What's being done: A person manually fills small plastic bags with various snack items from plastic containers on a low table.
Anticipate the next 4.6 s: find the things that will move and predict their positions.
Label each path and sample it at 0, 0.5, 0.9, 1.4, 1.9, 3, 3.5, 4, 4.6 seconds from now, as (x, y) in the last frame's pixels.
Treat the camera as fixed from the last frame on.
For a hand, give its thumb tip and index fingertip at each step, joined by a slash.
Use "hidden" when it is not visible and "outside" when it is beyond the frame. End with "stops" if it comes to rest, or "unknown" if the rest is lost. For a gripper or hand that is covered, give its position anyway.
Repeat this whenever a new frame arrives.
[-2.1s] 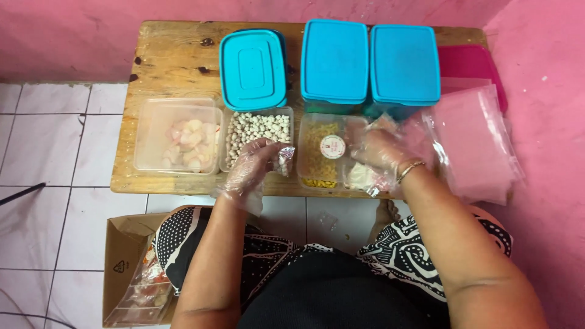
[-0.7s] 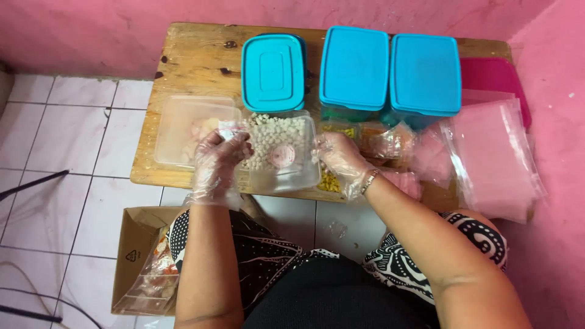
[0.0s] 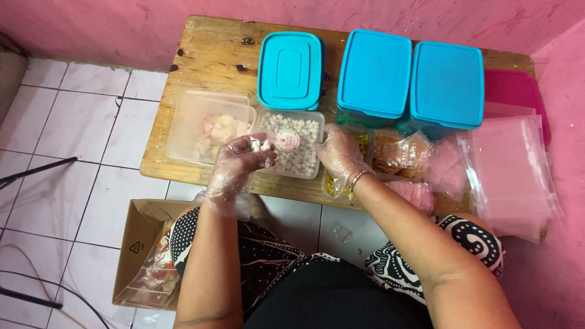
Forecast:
small bag of white snack balls: (263, 150) (272, 151) (290, 156) (286, 155) stops
small clear zip bag for yellow macaroni: hidden hidden hidden hidden hidden (454, 150) (363, 177) (348, 171) (343, 169)
left hand: (272, 154)/(266, 136) (278, 151)/(276, 138) (284, 146)/(282, 131) (299, 140)/(294, 129) (350, 167)/(347, 155) (357, 163)/(354, 155) (357, 176)/(353, 174) (339, 163)/(338, 167) (354, 174)/(343, 159)
right hand: (316, 146)/(322, 136) (363, 134)/(364, 120) (426, 142)/(427, 122) (429, 177)/(430, 159) (456, 185)/(448, 186) (478, 153)/(471, 147) (382, 161)/(380, 160) (359, 166)/(362, 165) (347, 169)/(351, 164)

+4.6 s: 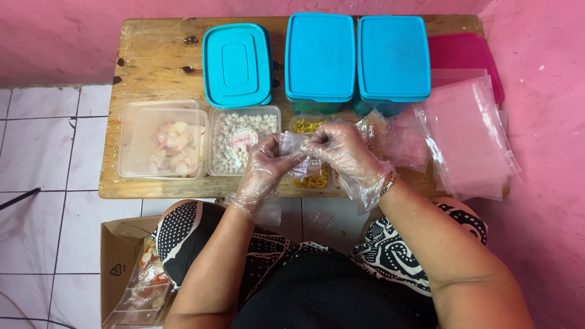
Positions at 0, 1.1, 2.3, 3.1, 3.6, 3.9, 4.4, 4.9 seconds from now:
small clear zip bag for yellow macaroni: (300, 154) (295, 143) (297, 133) (297, 143) (294, 140) (293, 147) (289, 149) (287, 149)
left hand: (309, 158)/(296, 144) (256, 125)/(258, 132) (269, 134)/(266, 138) (295, 144)/(295, 143) (289, 142)/(288, 144) (293, 144)/(288, 149) (290, 151)/(289, 155) (284, 152)/(286, 161)
right hand: (306, 153)/(309, 147) (318, 157)/(316, 147) (312, 135)/(316, 138) (303, 151)/(308, 152) (294, 156)/(298, 147) (292, 157)/(295, 150) (293, 146)/(302, 156) (293, 155)/(299, 156)

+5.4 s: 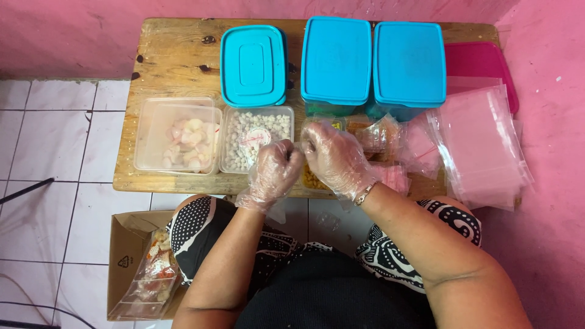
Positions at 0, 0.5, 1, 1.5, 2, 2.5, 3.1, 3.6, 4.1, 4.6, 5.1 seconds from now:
small clear zip bag for yellow macaroni: (299, 146) (298, 148) (300, 137) (300, 140) (306, 154) (304, 149) (302, 150) (317, 148) (318, 145) (314, 144) (304, 142)
left hand: (294, 151)/(296, 162) (292, 147)/(297, 158) (293, 148)/(288, 138) (283, 133)/(281, 141) (315, 170)/(312, 141) (316, 154)/(300, 148) (314, 156)/(303, 146) (327, 162)/(318, 150) (334, 157)/(324, 144) (323, 156)/(317, 143) (307, 148)/(303, 133)
right hand: (306, 142)/(308, 141) (306, 157)/(305, 154) (316, 143)/(317, 139) (315, 141)/(319, 142) (311, 158)/(312, 161) (329, 138)/(330, 135) (312, 131)/(314, 142) (326, 144)/(324, 138) (322, 143)/(326, 146) (330, 136)/(331, 138) (318, 152)/(318, 150)

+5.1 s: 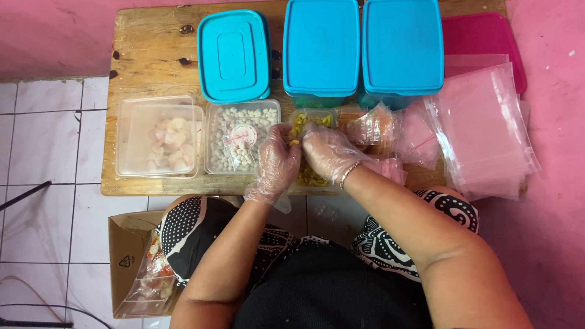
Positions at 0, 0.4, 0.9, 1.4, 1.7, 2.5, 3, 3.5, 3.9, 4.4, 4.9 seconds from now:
small clear zip bag for yellow macaroni: (293, 138) (302, 139) (305, 139) (301, 140) (303, 135) (302, 134) (305, 138) (302, 137) (302, 140) (301, 139) (308, 146)
left hand: (297, 145)/(292, 128) (310, 152)/(301, 142) (320, 147)/(308, 141) (321, 143)/(310, 138) (308, 139)/(300, 131) (313, 143)/(304, 132) (322, 149)/(312, 138) (316, 145)/(307, 130) (315, 146)/(307, 132) (315, 148)/(306, 125) (307, 137)/(309, 137)
right hand: (308, 148)/(310, 145) (314, 133)/(309, 124) (313, 147)/(300, 136) (304, 139)/(304, 138) (320, 138)/(313, 138) (315, 136)/(312, 129) (310, 143)/(307, 137) (309, 148)/(317, 143) (305, 141)/(306, 138) (305, 148)/(312, 143) (313, 137)/(312, 130)

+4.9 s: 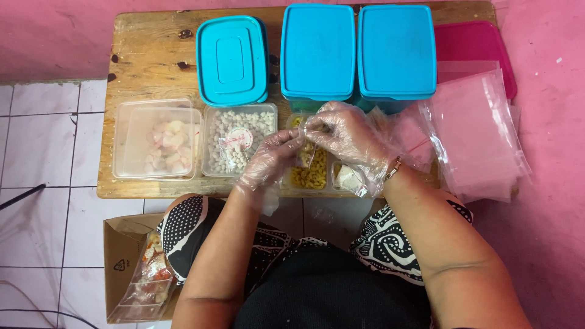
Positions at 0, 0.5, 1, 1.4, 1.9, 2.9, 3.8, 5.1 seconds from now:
small clear zip bag for yellow macaroni: (306, 146) (300, 136) (301, 132) (303, 133) (301, 133) (307, 136) (278, 136) (303, 143)
left hand: (306, 137)/(307, 137) (308, 146)/(301, 134) (302, 146)/(299, 139) (307, 145)/(306, 136) (307, 141)/(304, 136) (321, 153)/(298, 119) (299, 129)/(281, 126) (313, 157)/(300, 149)
right hand: (311, 137)/(310, 130) (311, 133)/(309, 125) (312, 131)/(310, 124) (311, 132)/(309, 129) (309, 133)/(310, 123) (322, 133)/(325, 132) (305, 163)/(301, 156) (305, 149)/(305, 142)

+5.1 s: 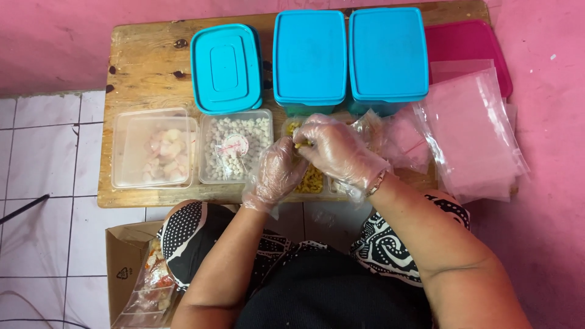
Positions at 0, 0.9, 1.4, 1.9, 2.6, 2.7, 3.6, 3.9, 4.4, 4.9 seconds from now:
small clear zip bag for yellow macaroni: (298, 146) (301, 145) (300, 143) (301, 148) (299, 150) (298, 150) (298, 158) (294, 161) (275, 167) (278, 145)
left hand: (308, 160)/(295, 152) (311, 151)/(305, 143) (310, 155)/(304, 143) (309, 150)/(298, 126) (299, 143)/(294, 137) (296, 140)/(291, 137) (294, 151)/(292, 150) (289, 146)/(284, 152) (276, 150)/(270, 155) (224, 132)/(225, 132)
right hand: (301, 152)/(300, 145) (302, 149)/(306, 132) (305, 136)/(304, 133) (308, 140)/(314, 140) (303, 140)/(308, 142) (305, 140)/(310, 142) (301, 149)/(307, 148) (298, 149)/(303, 151) (281, 157)/(288, 159) (283, 139)/(283, 139)

